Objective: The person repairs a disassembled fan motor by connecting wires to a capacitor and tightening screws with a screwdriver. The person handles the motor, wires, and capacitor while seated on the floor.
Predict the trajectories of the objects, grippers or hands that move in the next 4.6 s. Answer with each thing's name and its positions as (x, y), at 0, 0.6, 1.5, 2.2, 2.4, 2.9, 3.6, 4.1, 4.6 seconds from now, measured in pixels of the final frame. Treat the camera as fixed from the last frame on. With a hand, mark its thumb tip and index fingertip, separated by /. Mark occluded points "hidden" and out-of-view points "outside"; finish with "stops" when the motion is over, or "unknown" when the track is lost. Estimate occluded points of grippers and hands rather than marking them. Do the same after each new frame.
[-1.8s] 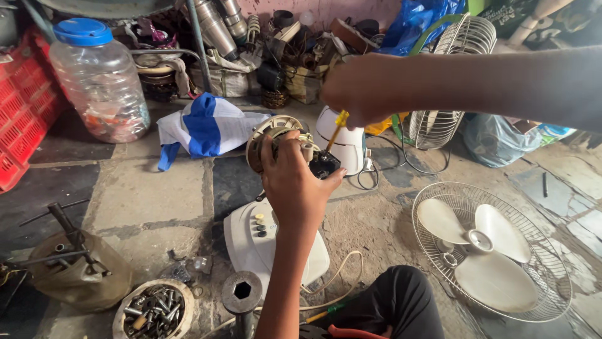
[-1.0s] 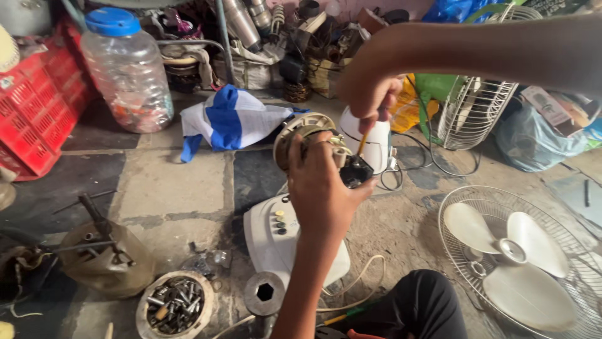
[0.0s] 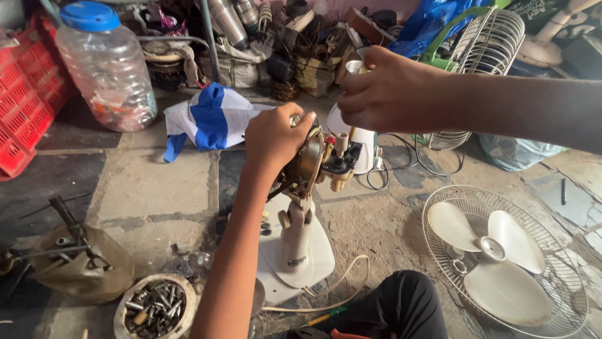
yellow screwdriver: (353, 130) (360, 130) (353, 129) (372, 123) (366, 123) hidden hidden hidden hidden
left hand: (313, 114)/(300, 114) (296, 114)/(304, 112) (291, 114)/(291, 118) (301, 116)/(296, 120) (296, 117)/(292, 124) (247, 156)/(276, 138) (232, 158)/(246, 155) (233, 147)/(241, 144) (239, 141)/(246, 145)
right hand: (368, 116)/(350, 109) (380, 112)/(381, 111) (361, 120)/(362, 111) (369, 125)/(397, 123) (370, 117)/(390, 114) (361, 289)/(361, 257) (345, 167)/(352, 126) (343, 166)/(350, 126) (342, 172)/(353, 129)

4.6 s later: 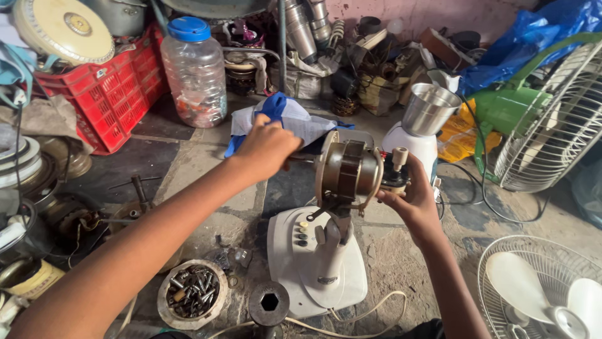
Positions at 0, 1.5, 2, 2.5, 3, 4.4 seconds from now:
left hand: (280, 148)/(287, 153) (339, 216)/(324, 183) (337, 208)/(321, 188) (332, 198)/(321, 185) (321, 193)/(318, 186) (349, 205)/(328, 189)
right hand: (377, 195)/(398, 152) (359, 202)/(361, 192) (348, 205)/(348, 203) (341, 213)/(343, 210) (331, 225)/(340, 210) (340, 209)/(344, 206)

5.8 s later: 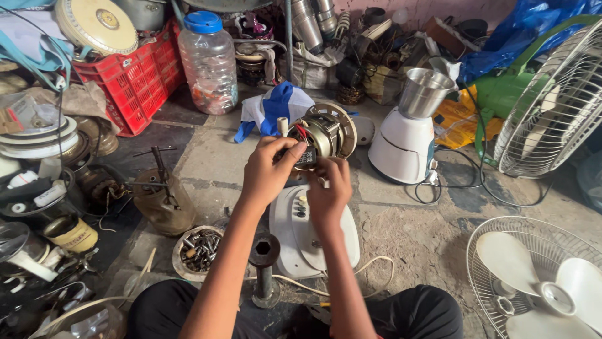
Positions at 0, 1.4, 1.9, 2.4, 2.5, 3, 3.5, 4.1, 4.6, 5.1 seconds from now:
table fan motor on white stand: (320, 137) (319, 139) (326, 138) (325, 130) (327, 133) (334, 138) (332, 134) (320, 135) stops
left hand: (304, 146)/(298, 145) (321, 154)/(307, 148) (321, 159)/(313, 149) (327, 146)/(312, 144) (320, 145)/(310, 145) (320, 145)/(311, 149) (320, 145)/(309, 145) (319, 139)/(296, 138) (299, 157)/(297, 148) (321, 158)/(298, 154)
right hand: (308, 170)/(317, 158) (324, 163)/(320, 166) (327, 168)/(338, 165) (324, 160)/(332, 152) (320, 163)/(324, 164) (325, 170)/(318, 158) (320, 157)/(320, 159) (330, 153)/(319, 159) (327, 160)/(319, 157) (332, 164)/(331, 161)

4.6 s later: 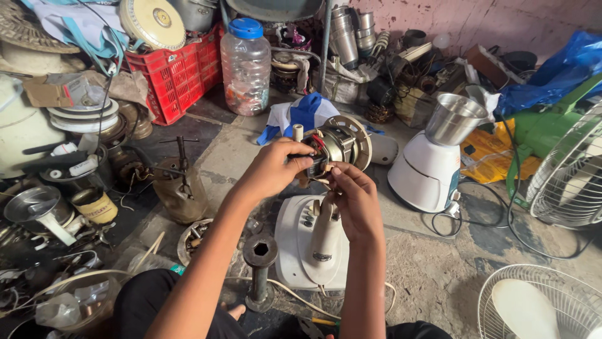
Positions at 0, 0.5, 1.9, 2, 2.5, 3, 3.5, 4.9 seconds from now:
left hand: (310, 163)/(310, 155) (330, 168)/(309, 161) (315, 170)/(305, 157) (314, 168)/(304, 157) (304, 166)/(302, 157) (304, 161)/(302, 155) (306, 164)/(303, 156) (312, 171)/(308, 151)
right hand: (337, 170)/(330, 167) (341, 175)/(341, 173) (331, 173)/(343, 170) (329, 175)/(340, 166) (328, 177)/(332, 173) (320, 184)/(324, 180) (324, 183)/(326, 183) (335, 181)/(342, 175)

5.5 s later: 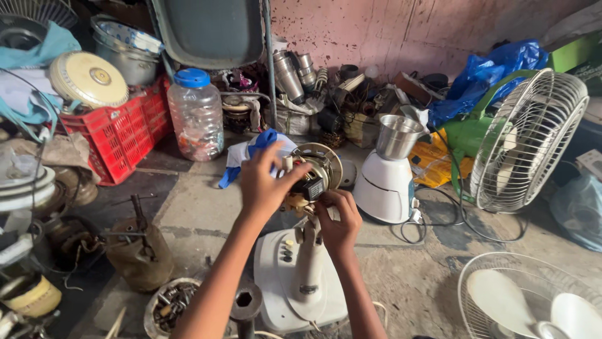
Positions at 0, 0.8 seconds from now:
left hand: (306, 167)/(285, 146) (308, 159)/(306, 161)

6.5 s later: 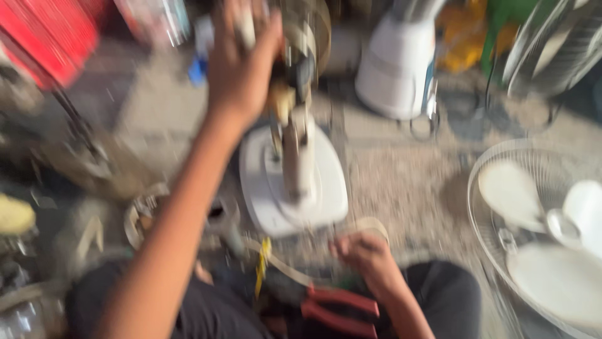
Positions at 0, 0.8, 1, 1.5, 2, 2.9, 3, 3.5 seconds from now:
table fan motor on white stand: (293, 52) (282, 60) (285, 56) (296, 50) (299, 54) (265, 58) (260, 56) (265, 60)
left hand: (278, 13)/outside (260, 35)/(259, 27) (268, 29)/(261, 23) (288, 23)/(269, 18) (283, 26)/(272, 22) (260, 92)/(265, 96) (255, 90)/(254, 91) (258, 107)/(263, 107)
right hand: (346, 248)/(343, 248) (303, 119)/(334, 109) (295, 112)/(323, 108) (315, 97)/(331, 105) (309, 99)/(325, 106) (327, 149)/(329, 142) (327, 151)/(328, 143) (309, 100)/(327, 86)

